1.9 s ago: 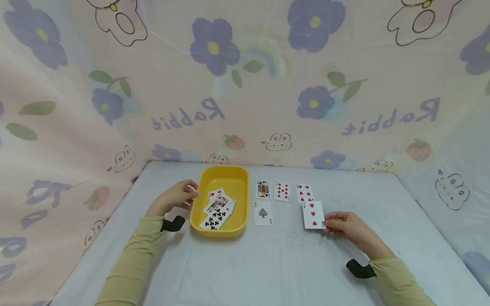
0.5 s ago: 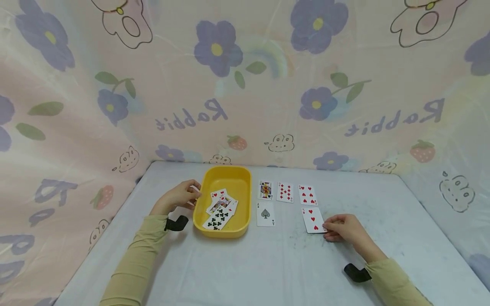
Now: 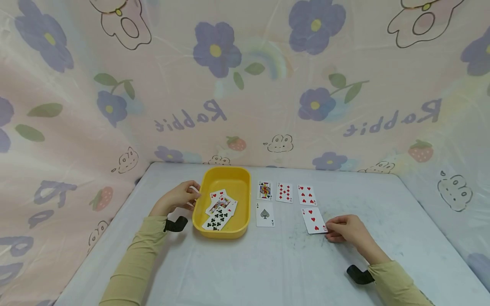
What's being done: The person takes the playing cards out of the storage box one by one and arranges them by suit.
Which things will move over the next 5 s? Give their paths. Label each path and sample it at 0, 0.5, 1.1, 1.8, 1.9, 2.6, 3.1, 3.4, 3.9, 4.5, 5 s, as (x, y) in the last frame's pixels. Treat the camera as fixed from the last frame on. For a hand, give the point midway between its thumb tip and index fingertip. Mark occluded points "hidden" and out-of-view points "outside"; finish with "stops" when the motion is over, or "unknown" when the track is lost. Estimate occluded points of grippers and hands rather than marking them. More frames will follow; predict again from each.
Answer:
eight of clubs card: hidden hidden hidden hidden hidden hidden hidden hidden (224, 196) (241, 183) (283, 180)
right hand: (330, 227) (314, 205) (242, 177) (223, 188) (224, 191) (217, 200) (219, 206) (223, 200) (232, 188) (254, 179) (296, 188)

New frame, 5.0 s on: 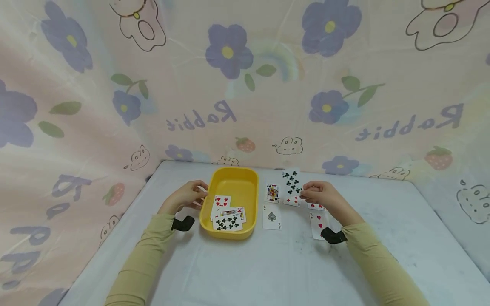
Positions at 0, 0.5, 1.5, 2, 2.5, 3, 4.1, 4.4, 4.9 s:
eight of clubs card: (292, 183) (328, 195) (339, 201) stops
right hand: (305, 192) (339, 204) (353, 211) (357, 211) (342, 191) (259, 176) (228, 204) (227, 212) (228, 218)

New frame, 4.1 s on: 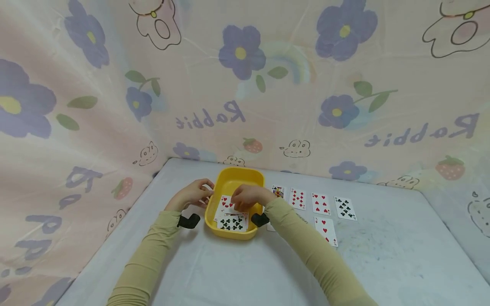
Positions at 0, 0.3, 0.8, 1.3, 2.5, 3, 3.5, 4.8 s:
ten of clubs card: (232, 224) (232, 224) (232, 223) (232, 210) (305, 202) (347, 224) (355, 236) (352, 237)
right hand: (233, 204) (232, 212) (233, 218) (240, 204) (316, 200) (359, 224) (368, 237) (361, 220)

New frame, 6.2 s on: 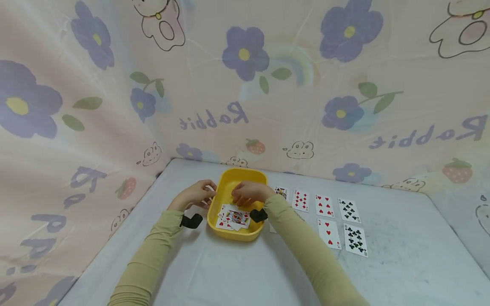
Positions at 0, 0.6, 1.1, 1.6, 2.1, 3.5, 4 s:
ten of diamonds card: (225, 219) (227, 222) (232, 211) (237, 201) (278, 193) (303, 227) (303, 222)
right hand: (234, 196) (237, 210) (238, 207) (244, 196) (288, 190) (316, 227) (298, 198)

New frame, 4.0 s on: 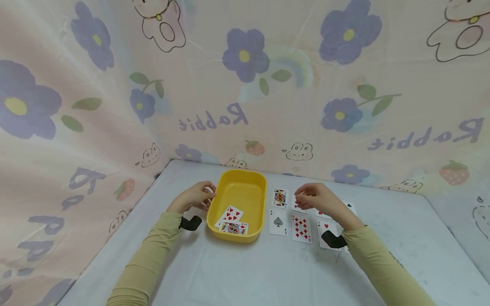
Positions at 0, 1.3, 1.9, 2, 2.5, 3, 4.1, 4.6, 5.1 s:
queen of diamonds card: (236, 229) (236, 229) (238, 225) (238, 224) (260, 199) (302, 222) (310, 256) (309, 260) (308, 260)
right hand: (298, 199) (231, 216) (234, 217) (235, 216) (267, 194) (311, 217) (319, 251) (316, 255) (317, 255)

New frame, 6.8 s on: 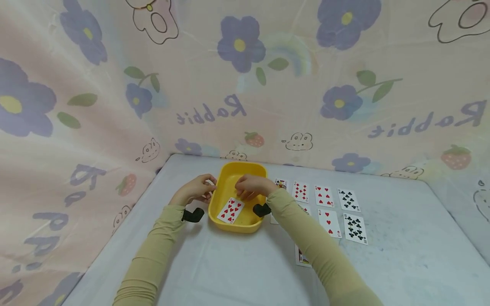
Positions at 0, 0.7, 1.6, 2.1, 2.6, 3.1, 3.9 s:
eight of hearts card: (230, 211) (230, 215) (236, 199) (267, 185) (320, 211) (342, 240) (336, 258)
right hand: (237, 189) (234, 194) (244, 191) (284, 187) (333, 223) (358, 255) (351, 273)

